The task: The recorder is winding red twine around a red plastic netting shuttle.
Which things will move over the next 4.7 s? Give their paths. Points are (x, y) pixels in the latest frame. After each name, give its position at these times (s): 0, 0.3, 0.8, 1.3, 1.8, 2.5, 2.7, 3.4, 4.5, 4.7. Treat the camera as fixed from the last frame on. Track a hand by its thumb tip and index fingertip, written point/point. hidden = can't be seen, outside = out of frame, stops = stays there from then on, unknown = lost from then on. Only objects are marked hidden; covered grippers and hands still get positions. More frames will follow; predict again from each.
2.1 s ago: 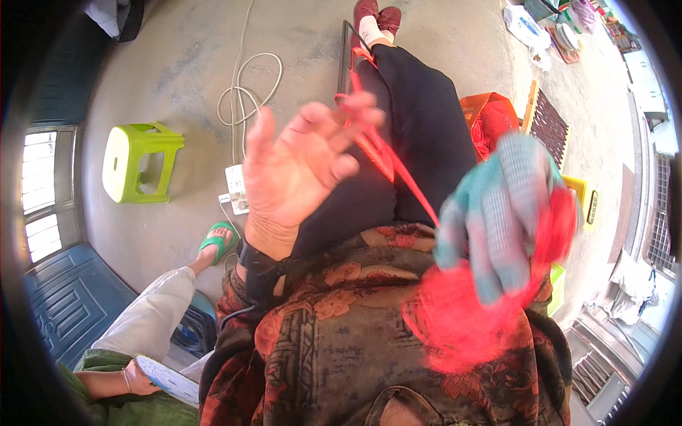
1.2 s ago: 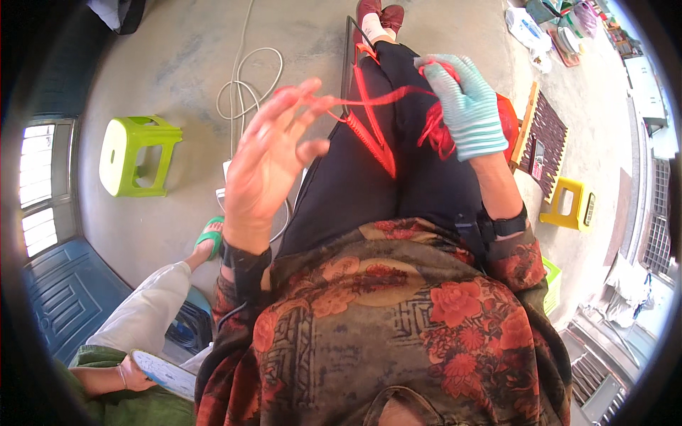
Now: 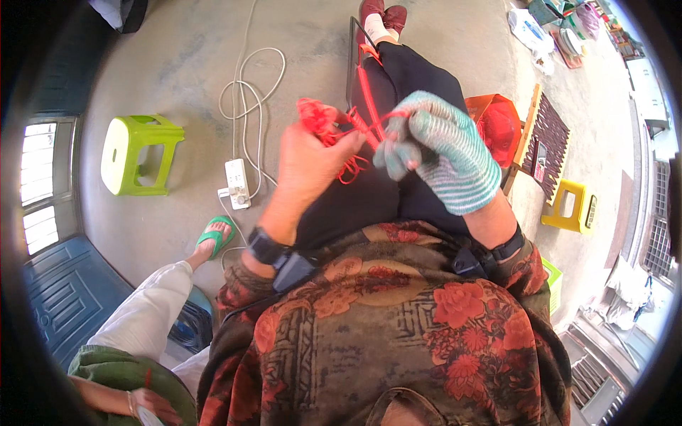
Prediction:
bundle of red twine: (323, 128) (309, 128) (349, 113) (498, 173) (372, 141) (371, 153) (382, 153) (390, 156) (452, 92) (373, 142)
black metal frame partly wrapped in red twine: (360, 94) (360, 94) (360, 94) (360, 94) (354, 95) (353, 102) (363, 101) (364, 105) (364, 113) (364, 113)
left hand: (359, 135)/(344, 123) (340, 129)/(335, 115) (327, 112)/(327, 99) (275, 104)/(309, 100) (299, 166)/(315, 169) (339, 132)/(353, 128) (342, 142)/(349, 146) (337, 180)/(344, 193) (316, 118)/(331, 93) (362, 136)/(362, 114)
right hand: (420, 112)/(397, 115) (431, 98)/(413, 88) (364, 108)/(357, 92) (509, 110)/(453, 110) (356, 158)/(375, 141) (363, 166)/(380, 151) (371, 170)/(387, 152) (365, 155)/(369, 150) (448, 70)/(451, 57) (373, 113)/(376, 90)

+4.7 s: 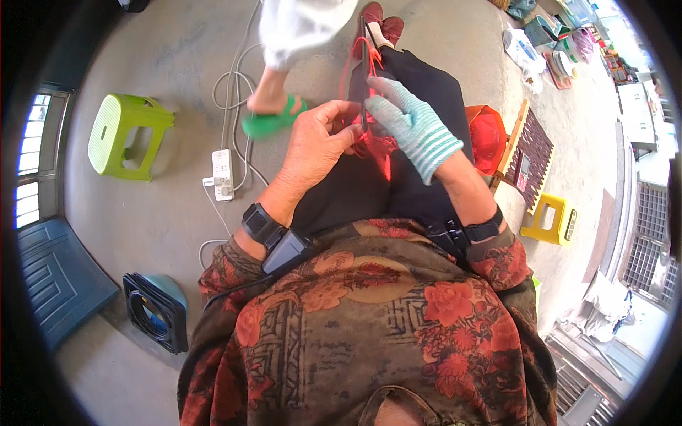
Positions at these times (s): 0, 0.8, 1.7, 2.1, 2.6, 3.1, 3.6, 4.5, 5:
bundle of red twine: (368, 133) (153, 152) (355, 130) (453, 204) (378, 137) (449, 132) (355, 119) (345, 129) (337, 111)
left hand: (358, 127)/(359, 107) (131, 118)/(144, 98) (336, 131)/(338, 114) (323, 80)/(383, 103) (246, 158)/(268, 160) (235, 173)/(271, 145) (343, 119)/(346, 109) (370, 141)/(352, 115) (318, 126)/(322, 110)
right hand: (372, 105)/(375, 85) (441, 89)/(414, 99) (376, 121)/(377, 105) (534, 178)/(513, 161) (357, 154)/(373, 131) (443, 90)/(432, 91) (375, 110)/(384, 87) (460, 181)/(442, 176) (385, 120)/(384, 106)

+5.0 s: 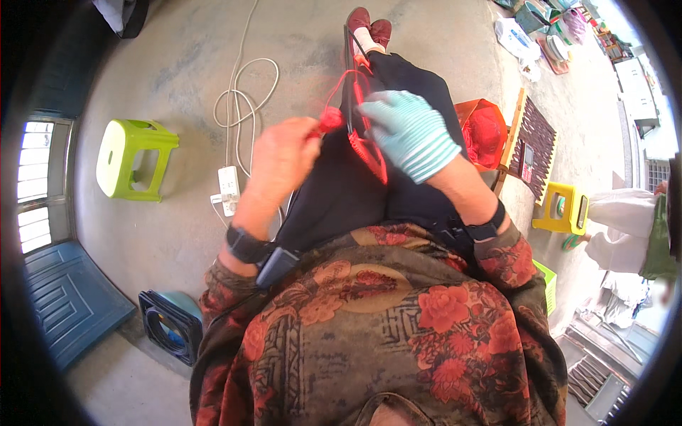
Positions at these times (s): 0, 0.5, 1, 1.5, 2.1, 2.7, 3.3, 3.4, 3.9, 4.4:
bundle of red twine: (328, 120) (427, 188) (365, 143) (411, 105) (260, 127) (331, 131) (309, 107) (349, 138) (508, 182) (371, 161)
left hand: (311, 136)/(314, 121) (308, 92)/(359, 95) (279, 197)/(294, 199) (319, 119)/(330, 101) (235, 117)/(249, 112) (351, 146)/(340, 126) (295, 123)/(297, 109) (330, 142)/(333, 129) (266, 81)/(322, 76) (306, 167)/(318, 166)
right hand: (375, 125)/(372, 111) (476, 174)/(447, 136) (345, 165)/(362, 142) (398, 92)/(405, 82) (366, 110)/(387, 55) (424, 104)/(407, 119) (375, 127)/(370, 101) (363, 134)/(357, 113) (540, 124)/(504, 104) (350, 179)/(366, 164)

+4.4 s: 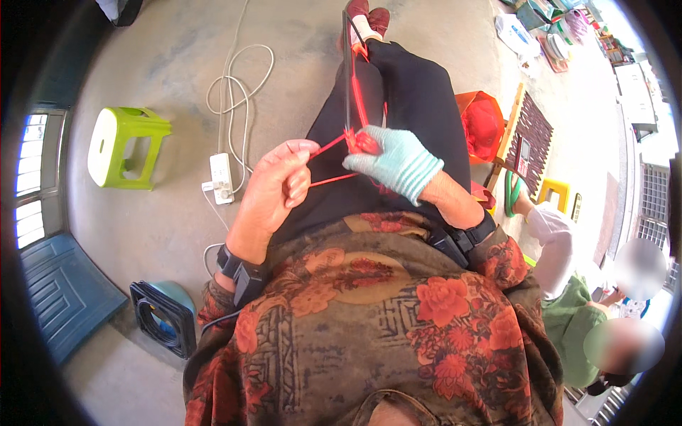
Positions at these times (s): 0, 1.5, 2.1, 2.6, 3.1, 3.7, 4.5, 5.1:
bundle of red twine: (369, 146) (307, 128) (305, 141) (301, 109) (391, 107) (389, 161) (386, 119) (241, 128)
left hand: (301, 151)/(314, 150) (280, 102)/(297, 102) (327, 134)/(316, 121) (298, 104)/(302, 90) (343, 125)/(344, 105) (236, 147)/(270, 142) (356, 132)/(358, 115) (165, 89)/(210, 72)
right hand: (347, 164)/(363, 150) (395, 87)/(427, 46) (475, 145)/(446, 143) (472, 82)/(465, 77) (406, 116)/(400, 94) (368, 153)/(374, 138) (378, 105)/(380, 95) (348, 130)/(343, 91)

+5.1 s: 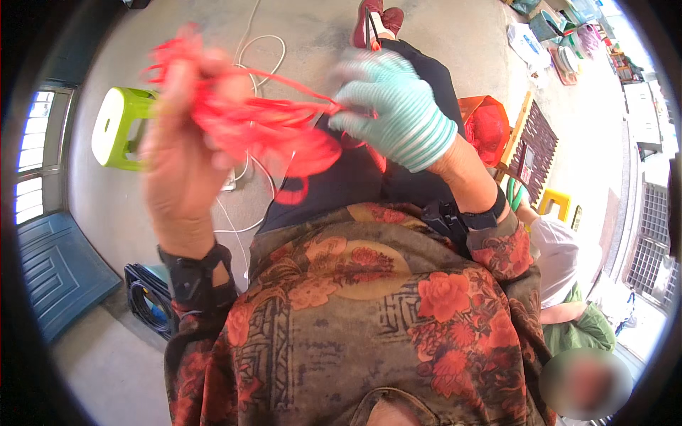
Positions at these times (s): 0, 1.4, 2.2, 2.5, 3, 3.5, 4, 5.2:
bundle of red twine: (240, 112) (368, 124) (522, 225) (503, 208) (371, 147) (504, 123) (362, 126) (328, 126)
black metal frame partly wrapped in red twine: (371, 45) (371, 45) (371, 45) (371, 45) (358, 95) (364, 91) stops
left hand: (168, 70)/(213, 56) (348, 131)/(350, 120) (301, 91)/(349, 106) (313, 76)/(376, 90) (305, 153)/(313, 155) (296, 146)/(308, 166) (357, 128)/(356, 116) (354, 134)/(339, 105)
right hand: (347, 123)/(344, 83) (390, 134)/(382, 101) (592, 182)/(563, 181) (567, 170)/(511, 128) (346, 167)/(355, 141) (539, 94)/(521, 87) (376, 107)/(373, 97) (529, 120)/(511, 114)

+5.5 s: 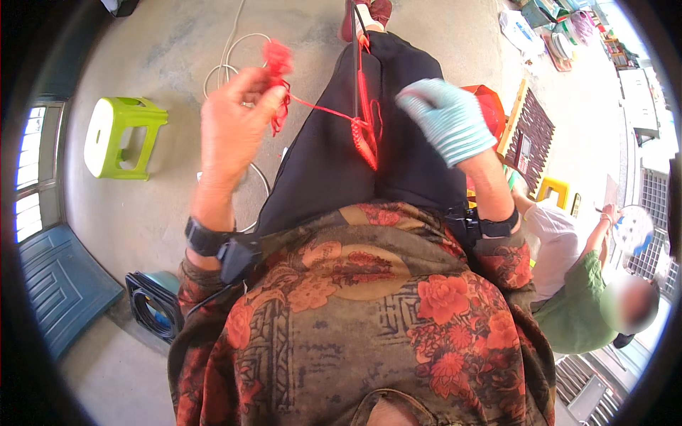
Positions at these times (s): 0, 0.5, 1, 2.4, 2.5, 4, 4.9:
bundle of red twine: (276, 80) (292, 14) (397, 86) (398, 89) (385, 97) (263, 68) (405, 100)
left hand: (275, 82)/(273, 68) outside (326, 111)/(324, 95) (331, 105)/(341, 91) (343, 113)/(349, 100) (271, 82)/(276, 65) (353, 111)/(350, 123)
right hand: (405, 102)/(408, 93) (368, 75)/(383, 69) (398, 103)/(403, 95) (403, 89)/(408, 81) (386, 98)/(391, 89) (417, 96)/(411, 81) (442, 61)/(416, 61)

